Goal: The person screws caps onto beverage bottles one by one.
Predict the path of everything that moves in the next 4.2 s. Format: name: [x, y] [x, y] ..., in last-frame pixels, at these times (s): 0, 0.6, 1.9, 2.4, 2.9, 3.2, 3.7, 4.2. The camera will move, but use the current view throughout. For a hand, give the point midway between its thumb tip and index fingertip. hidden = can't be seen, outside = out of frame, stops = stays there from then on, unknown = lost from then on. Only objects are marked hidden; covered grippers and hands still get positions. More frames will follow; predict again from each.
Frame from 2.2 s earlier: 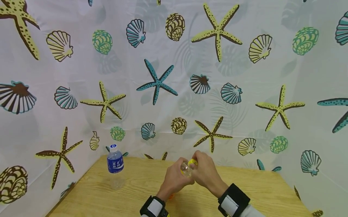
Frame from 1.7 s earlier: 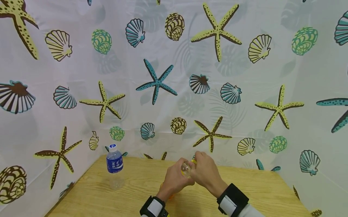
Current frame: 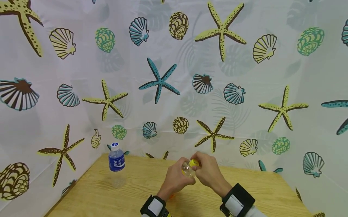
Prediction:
clear bottle with orange drink: [181, 180] [180, 180] [180, 180] [180, 179] [180, 180] [180, 180] [176, 177] [152, 162]
yellow bottle cap: [194, 163] [196, 164] [197, 165] [196, 166] [197, 165] [197, 165] [183, 157] [155, 140]
left hand: [193, 168] [194, 170] [195, 171] [195, 171] [195, 171] [194, 171] [184, 162] [160, 144]
right hand: [193, 162] [194, 163] [191, 161] [194, 164] [195, 164] [193, 163] [197, 161] [204, 168]

